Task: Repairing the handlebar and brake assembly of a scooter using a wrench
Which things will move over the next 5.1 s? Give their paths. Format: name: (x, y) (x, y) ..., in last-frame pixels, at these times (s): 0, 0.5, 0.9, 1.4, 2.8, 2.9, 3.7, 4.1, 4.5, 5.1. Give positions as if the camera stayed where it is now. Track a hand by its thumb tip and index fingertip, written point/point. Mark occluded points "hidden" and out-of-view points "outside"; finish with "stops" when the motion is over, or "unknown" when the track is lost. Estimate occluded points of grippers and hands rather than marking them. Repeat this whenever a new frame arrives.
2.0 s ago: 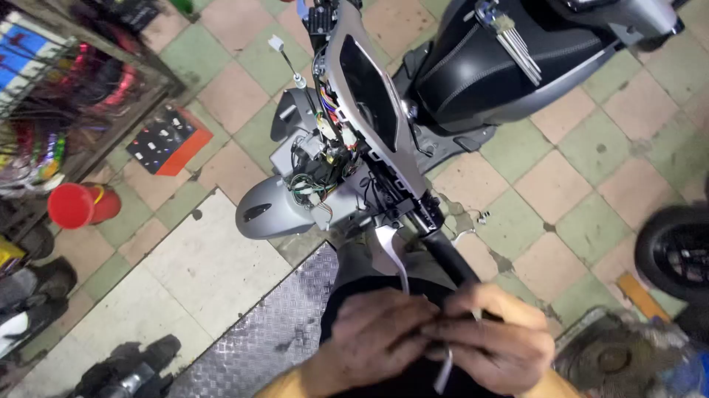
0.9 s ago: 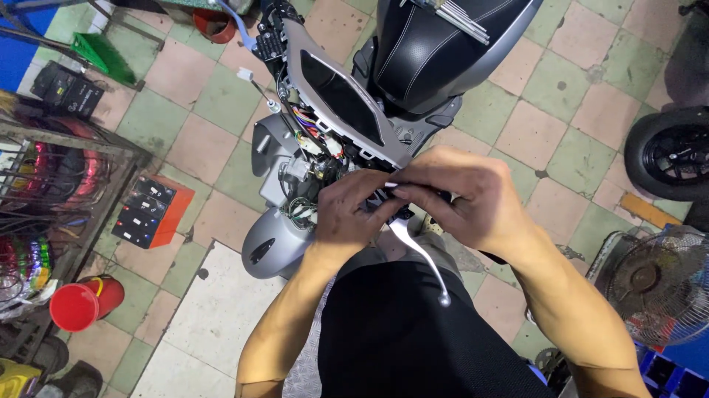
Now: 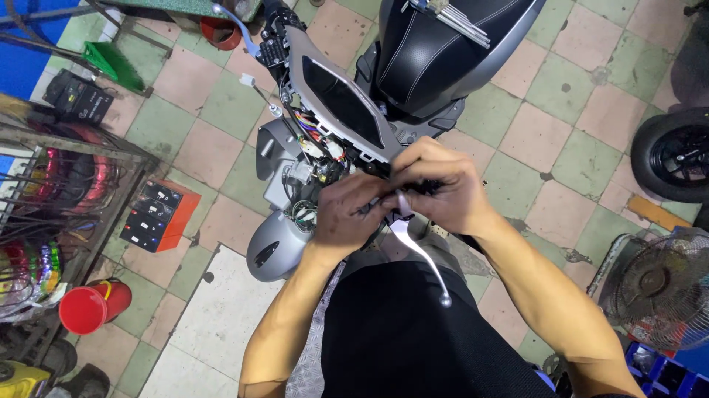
silver L-shaped hex key: (399, 201) (400, 180) (402, 182) (387, 191) (390, 230) (400, 256) (473, 211) (467, 207) (466, 211) (473, 209)
scooter handlebar with gray display panel: (346, 113) (346, 113) (346, 113) (346, 113) (381, 107) (381, 109) (358, 115) (354, 122) stops
left hand: (395, 194)/(394, 182) (391, 193)/(395, 186) (390, 194)/(394, 186) (400, 210)/(390, 177) (395, 223)/(388, 217) (403, 253)/(399, 242) (406, 183)/(393, 181) (404, 186)/(392, 184) (401, 189)/(392, 192) (403, 188)/(390, 196)
right hand: (380, 203)/(388, 190) (381, 200)/(390, 185) (379, 199)/(402, 188) (380, 201)/(399, 194) (428, 202)/(449, 163) (443, 240)/(434, 206) (463, 222)/(456, 212) (458, 223)/(449, 212) (457, 224)/(448, 213) (460, 222)/(453, 209)

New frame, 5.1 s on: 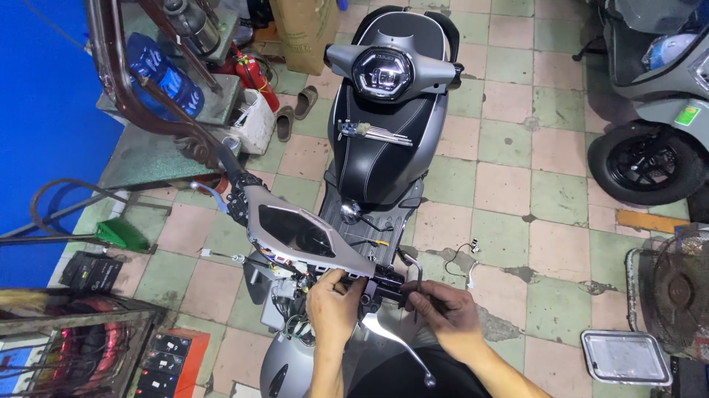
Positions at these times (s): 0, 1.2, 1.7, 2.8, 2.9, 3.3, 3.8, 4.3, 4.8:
silver L-shaped hex key: (419, 283) (421, 276) (399, 305) (351, 315) (349, 304) (353, 297) (358, 299) (337, 289) (316, 304)
left hand: (363, 279)/(355, 290) (365, 277)/(353, 292) (365, 272)/(355, 282) (328, 284)/(336, 273) (340, 300)/(340, 295) (355, 302)/(356, 292) (362, 298)/(360, 290) (345, 276)/(345, 274) (318, 305)/(322, 305)
right hand: (411, 298)/(403, 287) (417, 294)/(408, 288) (404, 320)/(401, 321) (344, 330)/(338, 325) (348, 324)/(340, 321) (346, 312)/(344, 320) (353, 321)/(347, 333) (309, 307)/(306, 316) (372, 317)/(384, 304)

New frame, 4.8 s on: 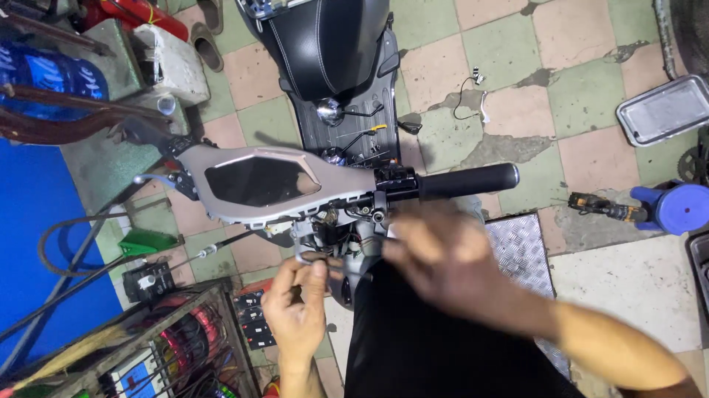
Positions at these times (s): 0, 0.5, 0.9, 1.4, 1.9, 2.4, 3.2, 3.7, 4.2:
silver L-shaped hex key: (319, 263) (323, 236) (368, 215) (378, 222) (370, 216) (362, 229) hidden hidden (384, 343)
scooter handlebar with gray display panel: (277, 181) (277, 182) (286, 181) (288, 182) (316, 190) (293, 195) (285, 197) (274, 189) (278, 182)
left hand: (321, 265)/(327, 260) (326, 243)/(307, 234) (373, 244)/(373, 226) (378, 231)/(372, 223) (378, 217)/(371, 208) (371, 225)/(372, 223) (361, 226)/(358, 219) (367, 218)/(370, 214) (391, 315)/(363, 294)
right hand: (387, 248)/(394, 226) (375, 166)/(363, 151) (388, 138)/(384, 156) (388, 148)/(383, 133) (399, 170)/(381, 149) (364, 218)/(370, 193) (383, 245)/(384, 221) (337, 234)/(377, 226) (398, 323)/(429, 353)

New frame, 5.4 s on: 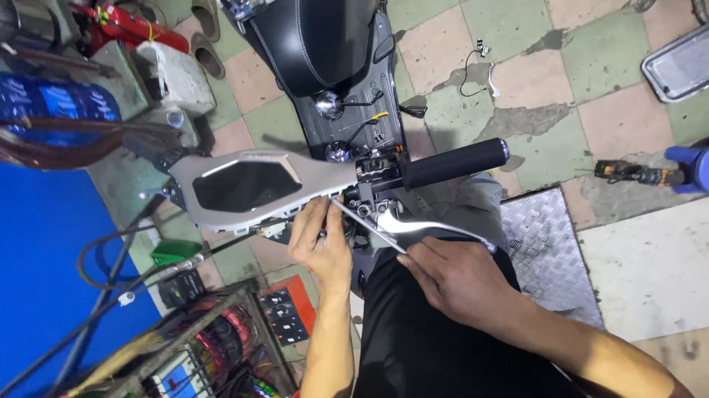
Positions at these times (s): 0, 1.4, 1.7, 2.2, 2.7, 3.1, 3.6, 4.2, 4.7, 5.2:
silver L-shaped hex key: (368, 227) (342, 231) (325, 222) (346, 223) (360, 218) (359, 218) (362, 228) (348, 229) (342, 234) (341, 212)
left hand: (335, 200)/(325, 195) (333, 209)/(324, 197) (324, 243)/(319, 224) (349, 257)/(336, 247) (345, 200)/(332, 200) (335, 200)/(329, 196) (331, 196)/(338, 212) (323, 195)/(323, 226) (329, 194)/(331, 211) (346, 214)/(337, 197)
right hand: (401, 261)/(423, 270) (341, 269)/(356, 298) (321, 265)/(334, 287) (345, 247)/(342, 256) (366, 237)/(368, 235) (377, 237)/(377, 235) (384, 262)/(383, 273) (358, 262)/(359, 284) (341, 266)/(362, 291) (337, 274)/(350, 296)

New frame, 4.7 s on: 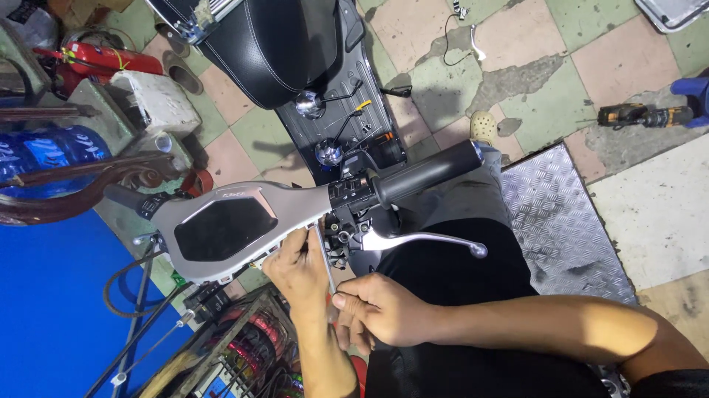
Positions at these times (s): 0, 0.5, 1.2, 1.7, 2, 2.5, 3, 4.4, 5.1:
silver L-shaped hex key: (328, 265) (321, 246) (328, 257) (333, 265) (346, 268) (346, 263) (285, 299) (331, 292) (342, 266)
silver brake lever: (423, 237) (423, 237) (423, 237) (423, 237) (423, 237) (423, 237) (423, 237) (406, 235) (412, 230)
left hand: (308, 225)/(314, 241) (324, 252)/(313, 235) (288, 253)/(295, 232) (330, 252)/(322, 256) (338, 246)/(331, 256) (339, 246)/(335, 241) (303, 294)/(250, 300) (333, 267)/(321, 275) (334, 235)/(338, 240)
right hand: (331, 300)/(356, 322) (330, 307)/(346, 326) (408, 272)/(394, 252) (389, 319)/(377, 297) (365, 324)/(380, 336) (381, 287)/(375, 296) (393, 301)/(379, 293) (404, 245)/(421, 234) (413, 234)/(431, 226)

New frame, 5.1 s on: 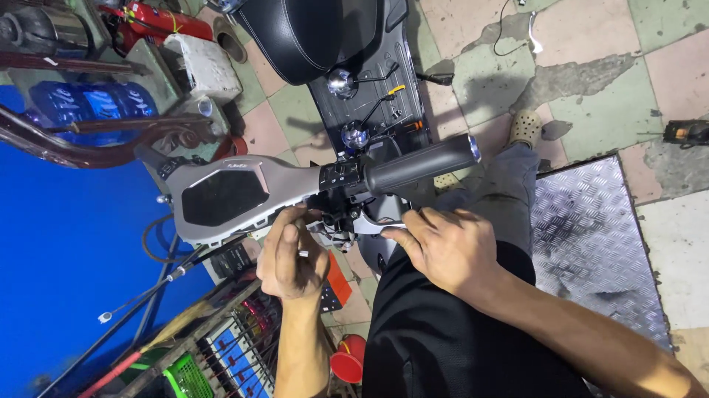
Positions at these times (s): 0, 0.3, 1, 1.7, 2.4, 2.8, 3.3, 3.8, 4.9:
silver L-shaped hex key: (301, 250) (300, 245) (295, 236) (272, 236) (287, 247) (309, 264) (275, 242) stops
left hand: (303, 219)/(296, 224) (320, 250)/(294, 222) (248, 256)/(294, 248) (278, 238)/(290, 219) (300, 247)/(311, 229) (297, 279)/(300, 236) (240, 245)/(294, 239) (298, 236)/(290, 214) (254, 237)/(279, 235)

